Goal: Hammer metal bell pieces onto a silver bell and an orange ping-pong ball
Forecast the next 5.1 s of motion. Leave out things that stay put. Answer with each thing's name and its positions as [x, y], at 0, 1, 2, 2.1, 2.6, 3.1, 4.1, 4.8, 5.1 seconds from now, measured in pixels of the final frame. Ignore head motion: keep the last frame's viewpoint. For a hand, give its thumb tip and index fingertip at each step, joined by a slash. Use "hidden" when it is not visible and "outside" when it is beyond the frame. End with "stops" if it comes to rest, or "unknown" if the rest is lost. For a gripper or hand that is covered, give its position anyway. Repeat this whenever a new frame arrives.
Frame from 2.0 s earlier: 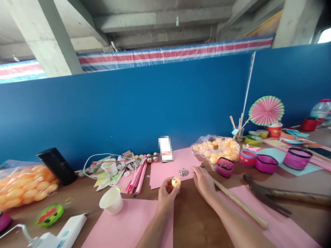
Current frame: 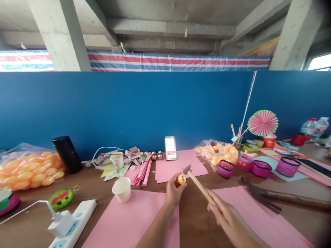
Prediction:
small hammer with light wooden handle: [201, 187] [200, 191] [201, 191] [200, 192] [201, 192] [201, 192] [219, 180] [232, 189] [232, 189]
right hand: [212, 203]/[205, 190] [211, 204]/[204, 193] [212, 206]/[204, 194] [211, 206]/[204, 194] [211, 205]/[203, 192] [211, 206]/[203, 193] [232, 188]/[224, 183] [200, 176]/[199, 176] [194, 170]/[192, 171]

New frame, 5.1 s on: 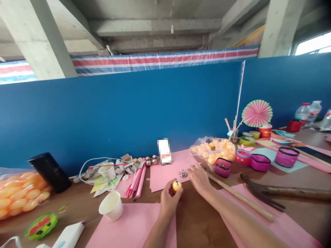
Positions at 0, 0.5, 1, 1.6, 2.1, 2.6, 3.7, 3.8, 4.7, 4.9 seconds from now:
left hand: [181, 188]/[176, 179] [182, 190]/[177, 180] [182, 190]/[177, 181] [179, 186]/[174, 178] [177, 185]/[171, 178] [176, 184]/[173, 178] [179, 185]/[174, 176] stops
right hand: [190, 173]/[188, 174] [190, 173]/[189, 175] [189, 173]/[189, 176] [189, 173]/[187, 172] [183, 178]/[181, 179] [181, 180]/[179, 180] [179, 182]/[179, 185] stops

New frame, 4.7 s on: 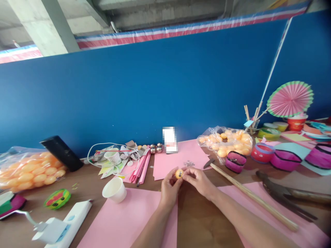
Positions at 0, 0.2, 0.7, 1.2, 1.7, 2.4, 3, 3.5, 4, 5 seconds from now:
right hand: [184, 175]/[184, 178] [184, 176]/[184, 178] [184, 176]/[184, 178] [185, 177]/[185, 178] [185, 177]/[186, 178] [185, 177]/[188, 175] [185, 175]/[185, 174] [185, 175]/[183, 172] [175, 218]/[166, 221] [194, 166]/[192, 166]

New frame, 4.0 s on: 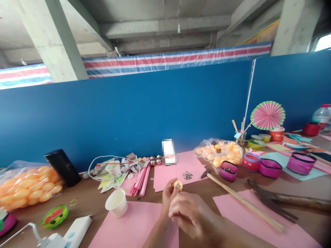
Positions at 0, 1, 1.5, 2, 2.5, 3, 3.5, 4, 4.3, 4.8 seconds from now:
small metal bell piece: hidden hidden hidden hidden [185, 177] [184, 183] stops
right hand: [178, 219]/[170, 222] [193, 176]/[191, 176] [182, 172]/[183, 173] unknown

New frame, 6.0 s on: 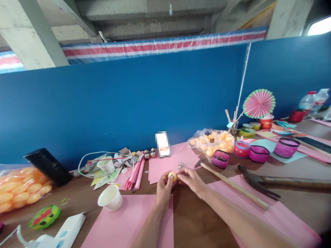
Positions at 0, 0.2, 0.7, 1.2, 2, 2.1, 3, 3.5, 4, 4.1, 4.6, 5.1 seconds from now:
small hammer with light wooden handle: [230, 183] [230, 183] [221, 177] [208, 184] [196, 190] [196, 191] [197, 190] [196, 190] [195, 191] [196, 191] [195, 193] [197, 191]
left hand: [172, 175]/[172, 170] [171, 174]/[172, 169] [176, 178]/[172, 170] [175, 178]/[172, 170] [177, 180]/[173, 172] [177, 180]/[173, 172] [176, 178]/[174, 172] [175, 178]/[173, 173] [177, 180]/[174, 173] stops
right hand: [178, 175]/[177, 175] [178, 171]/[177, 171] [236, 186]/[229, 183] [225, 202]/[217, 189] [212, 212]/[207, 195] [212, 211]/[206, 196] [213, 212]/[209, 197] [213, 211]/[209, 199] [213, 211]/[209, 196] [213, 211]/[208, 197] [213, 214]/[209, 199] [215, 213]/[211, 198]

